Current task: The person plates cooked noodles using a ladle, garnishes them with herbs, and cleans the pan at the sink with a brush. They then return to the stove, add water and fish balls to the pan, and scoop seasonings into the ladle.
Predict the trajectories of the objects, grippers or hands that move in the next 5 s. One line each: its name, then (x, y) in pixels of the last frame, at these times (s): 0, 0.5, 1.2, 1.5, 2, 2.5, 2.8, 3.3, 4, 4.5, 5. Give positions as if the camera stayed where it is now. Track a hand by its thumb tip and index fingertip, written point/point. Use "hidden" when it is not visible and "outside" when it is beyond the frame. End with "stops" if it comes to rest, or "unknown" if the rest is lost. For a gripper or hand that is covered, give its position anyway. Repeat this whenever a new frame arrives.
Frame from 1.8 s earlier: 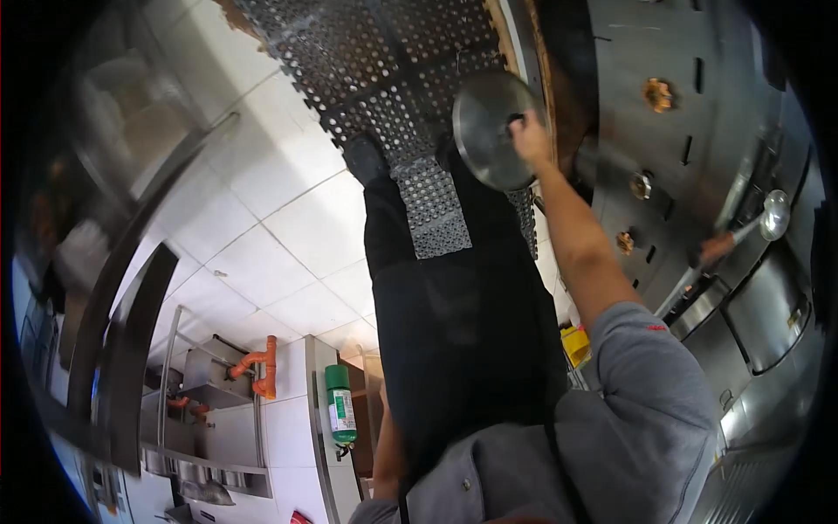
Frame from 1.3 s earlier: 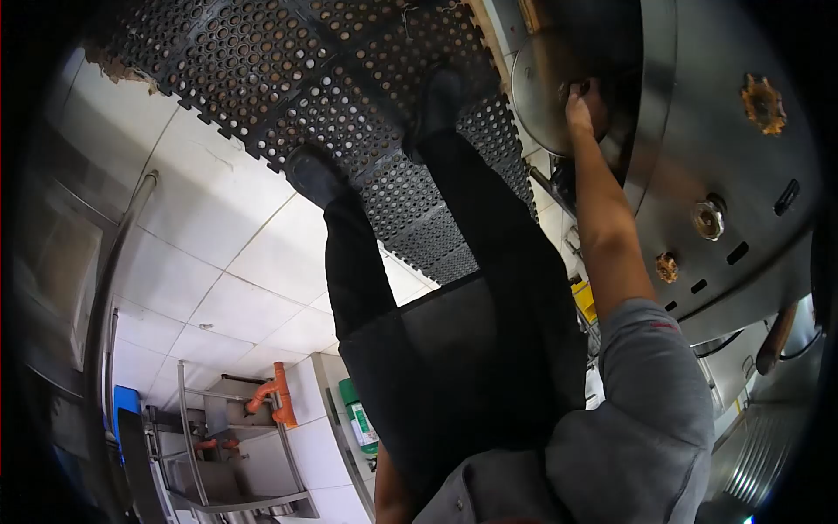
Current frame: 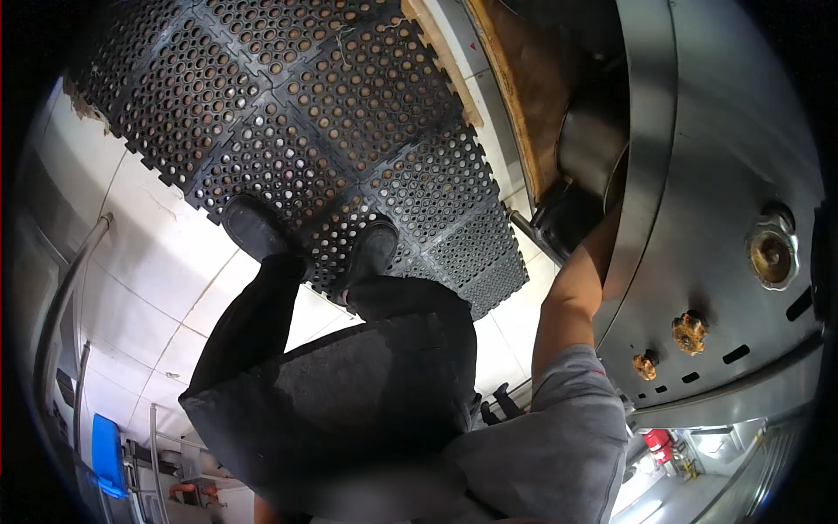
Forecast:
right hand: (626, 169)/(631, 172) (612, 178)/(615, 180) unknown

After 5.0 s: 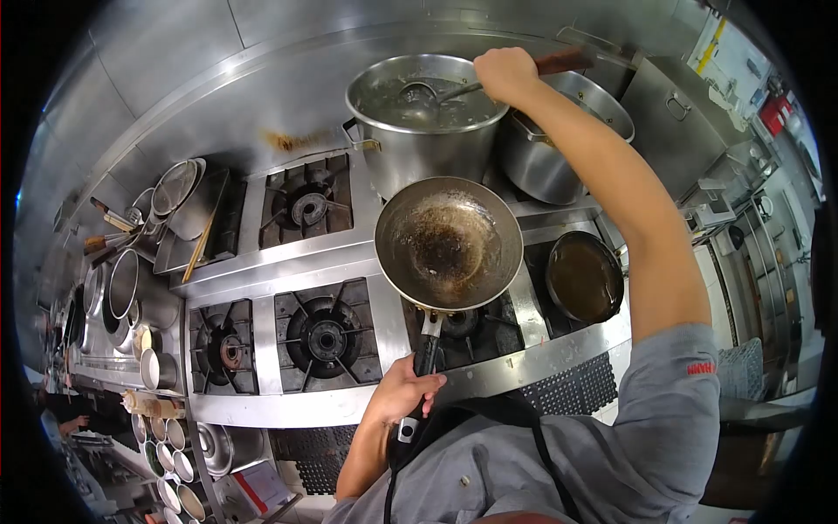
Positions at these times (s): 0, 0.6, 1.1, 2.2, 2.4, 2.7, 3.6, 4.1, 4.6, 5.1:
long steel ladle with wooden handle: (469, 88) (547, 83) (555, 227) (456, 105) (417, 107) (520, 95) (557, 274) (566, 295) (580, 290) (447, 401)
frying pan with black handle: (448, 245) (462, 238) (474, 251) (457, 244) (458, 244) (462, 237) (459, 310) (458, 323) stops
left hand: (445, 380)/(434, 378) (453, 371)/(440, 367) (463, 378)/(451, 374) (446, 369)/(437, 365) (448, 368)/(438, 365) (454, 363)/(443, 359) (442, 411)/(433, 409) (422, 414)/(437, 418) (427, 416)/(442, 420) unknown
right hand: (492, 81)/(497, 75) (620, 82)/(623, 86) (625, 226)/(613, 200) (520, 88)/(536, 89) (552, 74)/(564, 78) (623, 91)/(621, 91) (615, 295)/(620, 281) (615, 320)/(627, 315) (622, 333)/(635, 322) (467, 426)/(479, 423)

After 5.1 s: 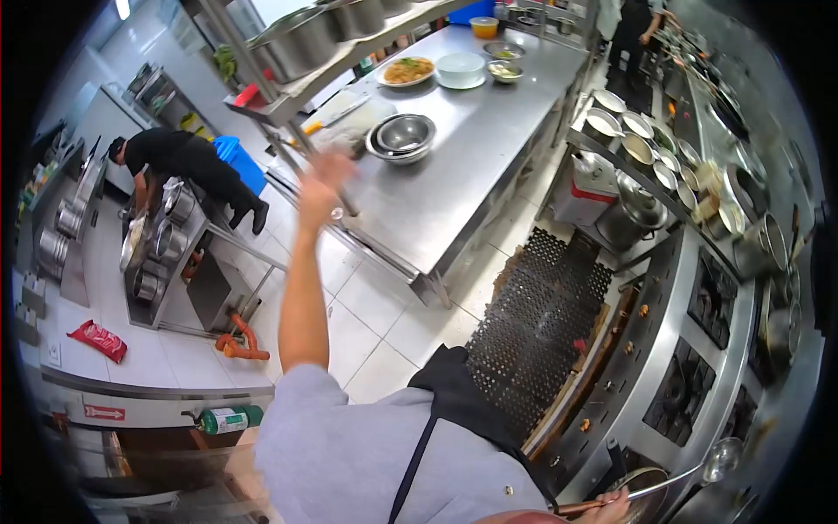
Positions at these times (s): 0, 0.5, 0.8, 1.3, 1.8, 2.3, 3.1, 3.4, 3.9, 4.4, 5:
long steel ladle with wooden handle: (661, 485) (672, 470) outside outside (690, 468) (705, 228) (676, 232) (671, 221) (678, 276) (700, 364) (674, 380)
red stove lighter: (245, 96) (225, 162) (488, 381) (605, 484) (422, 254) (239, 87) hidden hidden hidden hidden hidden
small steel bowl of leafy greens: (504, 72) (504, 72) (504, 72) (504, 72) (504, 72) (504, 72) (505, 71) (535, 95) (656, 230) (711, 294) (679, 320)
handful of white fish balls: hidden hidden hidden hidden hidden (509, 54) (499, 69) (532, 87) (662, 227) (710, 296) (685, 320)
left hand: (343, 170)/(346, 170) (223, 175)/(223, 161) (452, 383)/(472, 373) (587, 486)/(598, 478) (403, 282)/(403, 267) (231, 100)/(229, 95) (505, 77)/(501, 85) (527, 100)/(526, 101) (641, 214)/(641, 217) (700, 275)/(698, 276) (676, 300)/(674, 299)
right hand: (632, 483)/(626, 492) (625, 481)/(626, 485) outside outside (635, 493)/(635, 495) (675, 300)/(677, 306) (656, 268)/(659, 273) (650, 257)/(654, 259) (668, 343)/(679, 331) (671, 423)/(681, 416) (643, 429)/(660, 421)

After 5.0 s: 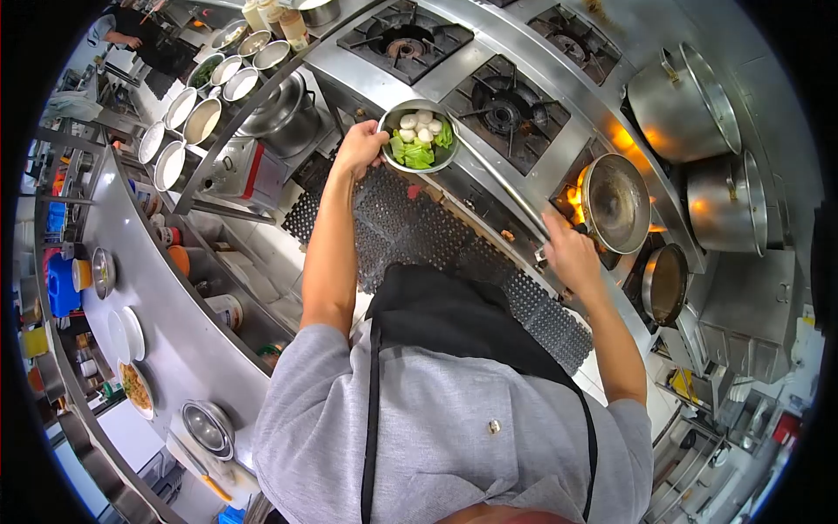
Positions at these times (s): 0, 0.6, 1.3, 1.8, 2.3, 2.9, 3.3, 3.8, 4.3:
long steel ladle with wooden handle: (498, 178) (499, 160) (512, 200) (552, 212) (548, 207) (591, 210) (605, 223) (606, 234) (617, 261)
small steel bowl of leafy greens: (418, 138) (418, 131) (458, 148) (501, 156) (500, 163) stops
handful of white fish balls: (420, 123) (420, 124) (457, 138) (508, 137) (510, 153) (508, 148) (507, 145) (505, 140) (496, 149)
left hand: (388, 136)/(387, 140) (388, 132)/(390, 134) (431, 145)/(427, 149) (478, 151)/(472, 153) (478, 163)/(471, 163) (518, 174)/(523, 155) (515, 177)/(519, 156) (513, 152)/(516, 138) (510, 141)/(512, 137)
right hand: (546, 245)/(545, 218) (564, 227)/(559, 201) (528, 270)/(527, 254) (548, 279)/(547, 262) (553, 279)/(565, 253) (577, 287)/(590, 264) (586, 299)/(599, 279) (576, 299)/(590, 283) (581, 316)/(595, 301)

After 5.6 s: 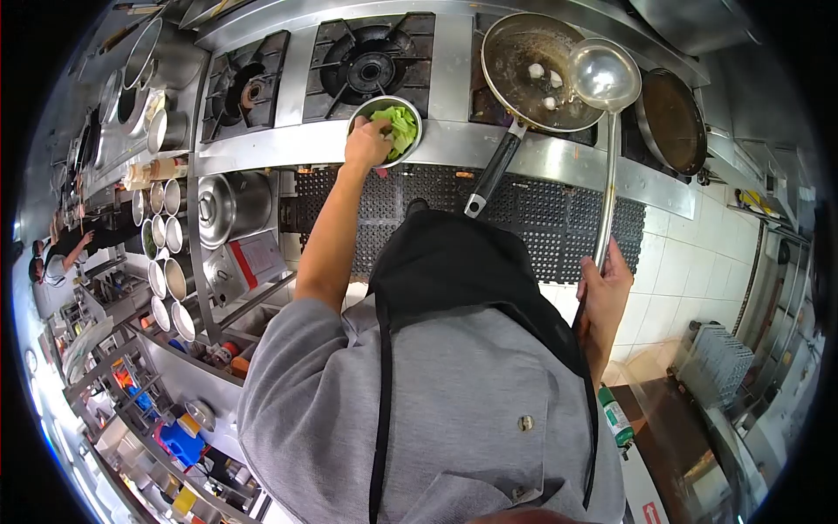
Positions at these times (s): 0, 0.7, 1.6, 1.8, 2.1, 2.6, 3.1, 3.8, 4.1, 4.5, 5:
long steel ladle with wooden handle: (611, 164) (612, 172) (608, 168) (611, 171) (614, 171) (616, 170) (620, 170) (521, 94) (285, 211) (225, 332) (191, 347)
small steel bowl of leafy greens: (386, 131) (386, 131) (386, 131) (386, 131) (386, 131) (386, 131) (386, 131) (314, 229) (297, 415) (307, 443) (307, 443)
handful of pale fish balls: hidden hidden hidden hidden hidden (399, 136) (523, 76) (511, 143) hidden hidden hidden
left hand: (386, 139)/(385, 126) (386, 138)/(385, 116) (376, 135)/(373, 127) (386, 142)/(379, 128) (395, 148)/(394, 128) (396, 149)/(393, 132) (507, 85)/(498, 65) (316, 257)/(313, 253) (311, 413)/(311, 411) (235, 334)/(210, 340) (185, 346)/(193, 352)
right hand: (585, 259)/(602, 231) (586, 262)/(601, 235) (588, 260)/(599, 234) (589, 261)/(600, 235) (592, 257)/(605, 231) (594, 253)/(604, 227) (601, 254)/(609, 229) (574, 211)/(569, 167) (375, 242)/(359, 208) (210, 317)/(227, 323) (160, 208)/(158, 194)

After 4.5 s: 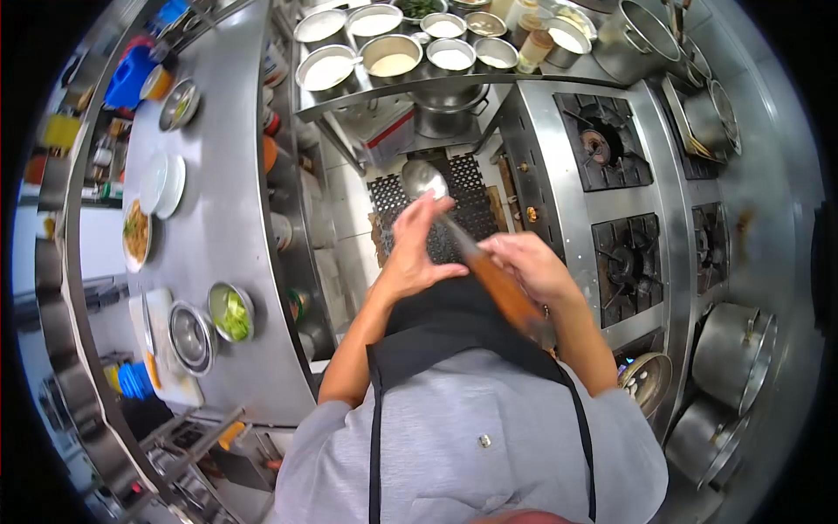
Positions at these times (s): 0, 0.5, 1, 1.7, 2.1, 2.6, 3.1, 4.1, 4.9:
long steel ladle with wooden handle: (461, 242) (353, 124) (379, 44) outside outside outside outside outside outside
small metal seasoning spoon: hidden (488, 26) (485, 19) (488, 18) (480, 20) (492, 12) (504, 46) (493, 51) (496, 48)
left hand: (439, 240)/(426, 202) (354, 114)/(339, 127) (279, 14)/(276, 30) outside outside outside outside outside outside
right hand: (501, 236)/(483, 251) (489, 40)/(500, 35) (499, 31)/(497, 30) (504, 29)/(501, 30) (493, 30)/(491, 29) (510, 25)/(506, 26) (519, 58)/(519, 60) (513, 66)/(509, 66) (515, 62)/(510, 62)

